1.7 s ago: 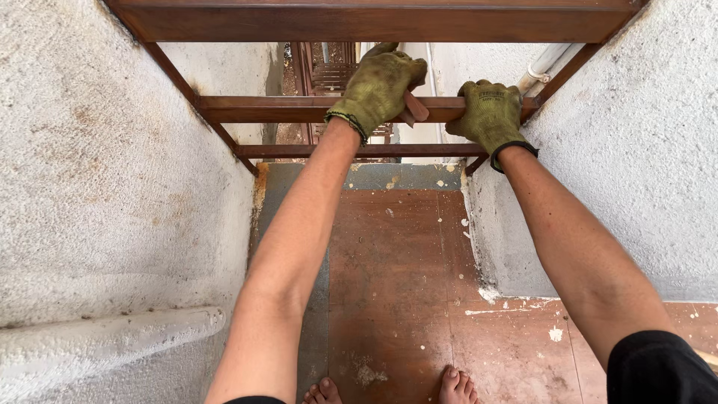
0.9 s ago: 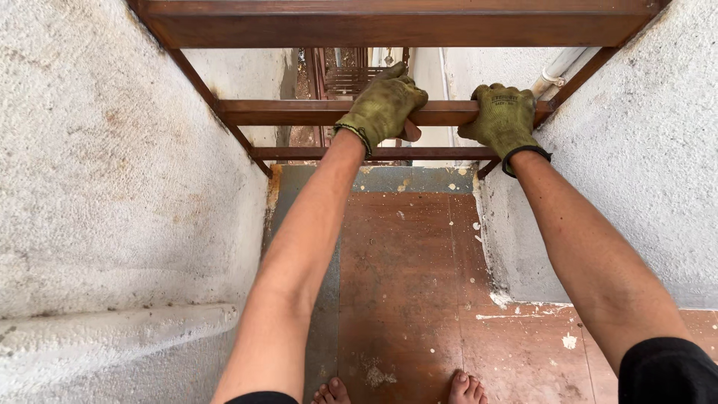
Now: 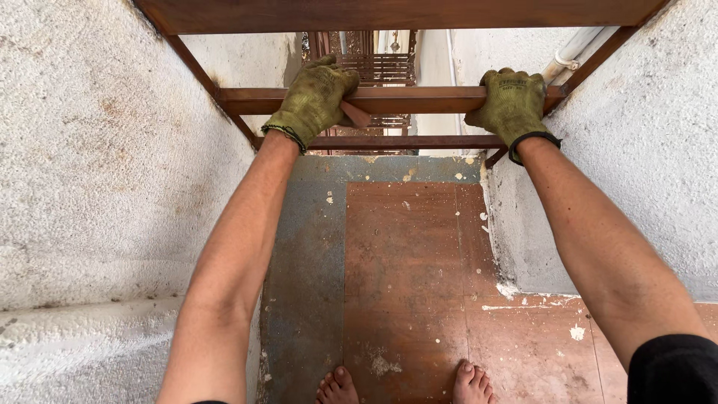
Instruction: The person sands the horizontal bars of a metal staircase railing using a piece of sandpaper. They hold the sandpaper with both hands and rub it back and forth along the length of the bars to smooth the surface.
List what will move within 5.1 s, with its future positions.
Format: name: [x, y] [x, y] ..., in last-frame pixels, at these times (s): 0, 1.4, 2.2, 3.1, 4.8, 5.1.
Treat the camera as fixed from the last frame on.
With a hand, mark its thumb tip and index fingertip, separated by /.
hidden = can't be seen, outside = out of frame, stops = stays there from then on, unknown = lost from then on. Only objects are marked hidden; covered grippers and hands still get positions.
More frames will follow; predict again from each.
folded reddish-brown sandpaper: [355, 114] [403, 117] [238, 99] [251, 98] [279, 112] [297, 111]
left hand: [352, 120]/[349, 98] [383, 97]/[401, 86] [229, 92]/[244, 96] [254, 100]/[266, 109] [319, 124]/[308, 131] [319, 131]/[313, 138]

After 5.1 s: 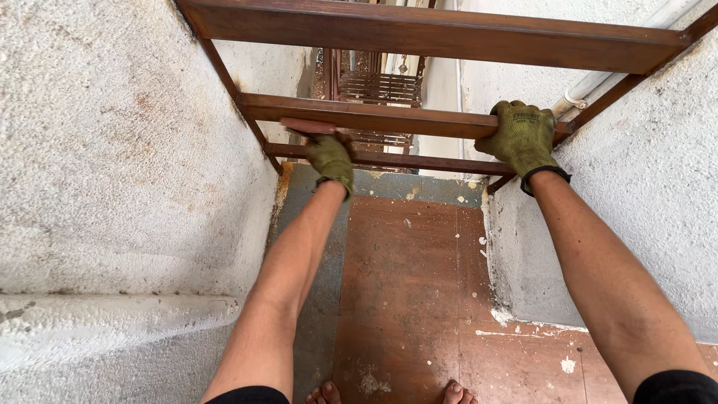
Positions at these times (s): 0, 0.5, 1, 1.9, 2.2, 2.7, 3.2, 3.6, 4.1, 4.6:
folded reddish-brown sandpaper: [307, 127] [303, 128] [304, 133] [325, 103] [395, 129] [337, 123] [431, 105] [396, 45] [476, 72] [337, 41]
left hand: [328, 148]/[320, 154] [312, 131]/[333, 122] [331, 131]/[336, 136] [310, 123]/[301, 109] [364, 125]/[370, 118] [304, 110]/[303, 106] [418, 119]/[410, 105] [367, 49]/[364, 21] [441, 52]/[454, 30] [329, 37]/[304, 6]

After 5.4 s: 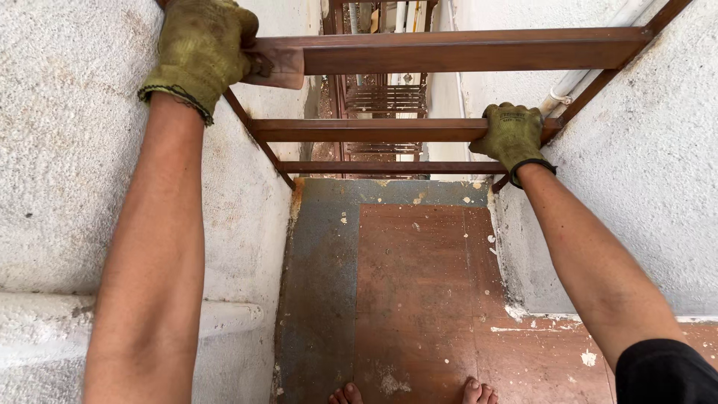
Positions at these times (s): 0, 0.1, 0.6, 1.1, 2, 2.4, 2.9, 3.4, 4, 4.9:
folded reddish-brown sandpaper: [276, 66] [296, 56] [419, 147] [365, 104] [434, 140] [492, 112] [487, 109] [485, 109] [482, 105] [477, 105]
left hand: [263, 64]/[244, 39] [289, 55]/[273, 34] [391, 140]/[383, 139] [368, 116]/[350, 119] [426, 146]/[435, 117] [321, 150]/[300, 132] [375, 137]/[367, 122] [316, 147]/[310, 128] [334, 154]/[315, 125] [444, 149]/[415, 135]
right hand: [472, 148]/[490, 125] [471, 148]/[488, 125] [472, 148]/[489, 127] [436, 152]/[457, 110] [443, 130]/[437, 119] [509, 103]/[514, 103] [503, 104]/[507, 104] [501, 108]/[505, 105] [497, 104]/[504, 103] [494, 104]/[499, 102]

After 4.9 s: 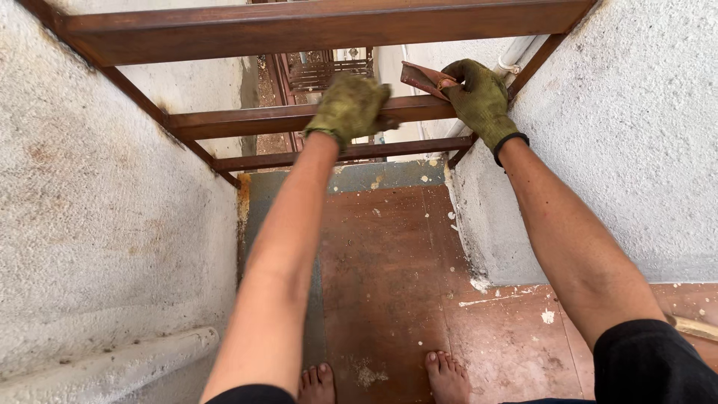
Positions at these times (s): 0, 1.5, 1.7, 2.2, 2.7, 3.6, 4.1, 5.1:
left hand: [396, 129]/[364, 116] [261, 147]/[235, 117] [262, 148]/[234, 120] [399, 130]/[381, 108] [317, 130]/[296, 112] [372, 134]/[344, 120] [363, 142]/[332, 121] [366, 133]/[332, 108]

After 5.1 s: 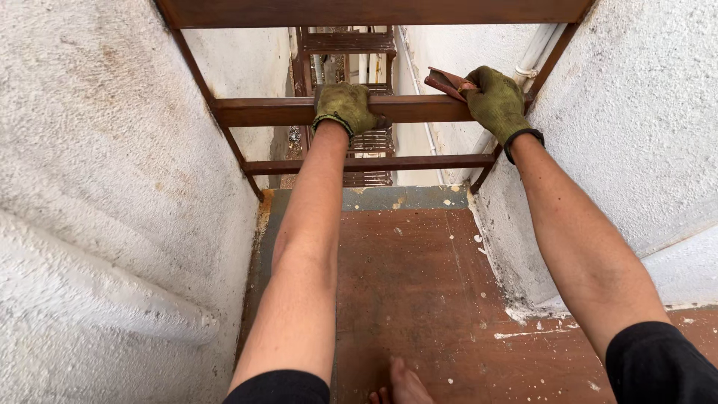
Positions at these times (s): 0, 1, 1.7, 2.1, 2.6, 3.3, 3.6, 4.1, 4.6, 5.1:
folded reddish-brown sandpaper: [450, 84] [408, 105] [458, 117] [461, 117] [484, 109] [477, 115] [503, 116] [522, 116] [511, 119] [475, 123]
left hand: [388, 125]/[356, 105] [394, 97]/[388, 87] [391, 121]/[377, 100] [390, 126]/[374, 109] [389, 128]/[374, 113] [386, 130]/[371, 113] [387, 130]/[370, 113] [386, 129]/[369, 113] [387, 131]/[369, 116] [387, 131]/[368, 118]
right hand: [462, 83]/[469, 86] [416, 111]/[422, 95] [448, 123]/[456, 110] [454, 113]/[467, 113] [480, 99]/[479, 103] [475, 108]/[479, 105] [502, 117]/[519, 103] [512, 125]/[533, 106] [500, 120]/[513, 115] [469, 114]/[480, 114]

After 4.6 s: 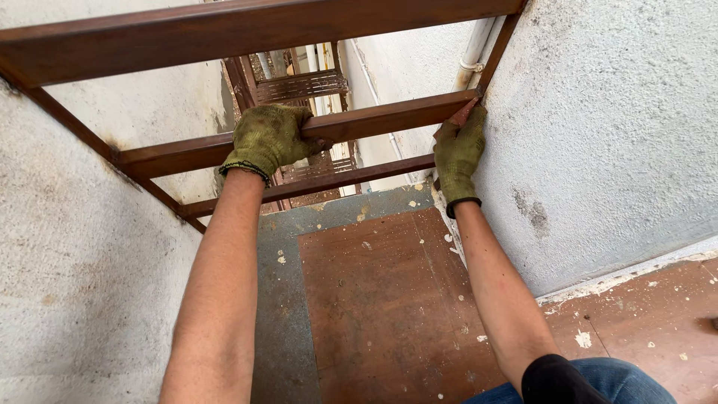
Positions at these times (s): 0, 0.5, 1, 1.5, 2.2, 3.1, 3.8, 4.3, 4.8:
folded reddish-brown sandpaper: [461, 114] [424, 125] [422, 129] [425, 125] [362, 129] [400, 123] [350, 125] [353, 133] [394, 123]
left hand: [330, 151]/[308, 135] [331, 151]/[307, 138] [306, 160]/[274, 117] [274, 194]/[225, 134] [260, 188]/[185, 139] [263, 189]/[180, 141] [264, 191]/[183, 142] stops
right hand: [449, 117]/[462, 109] [416, 118]/[428, 114] [419, 117]/[423, 120] [424, 114]/[436, 113] [361, 129]/[378, 119] [406, 110]/[399, 114] [358, 112]/[361, 113] [353, 124]/[354, 125] [396, 109]/[394, 114]

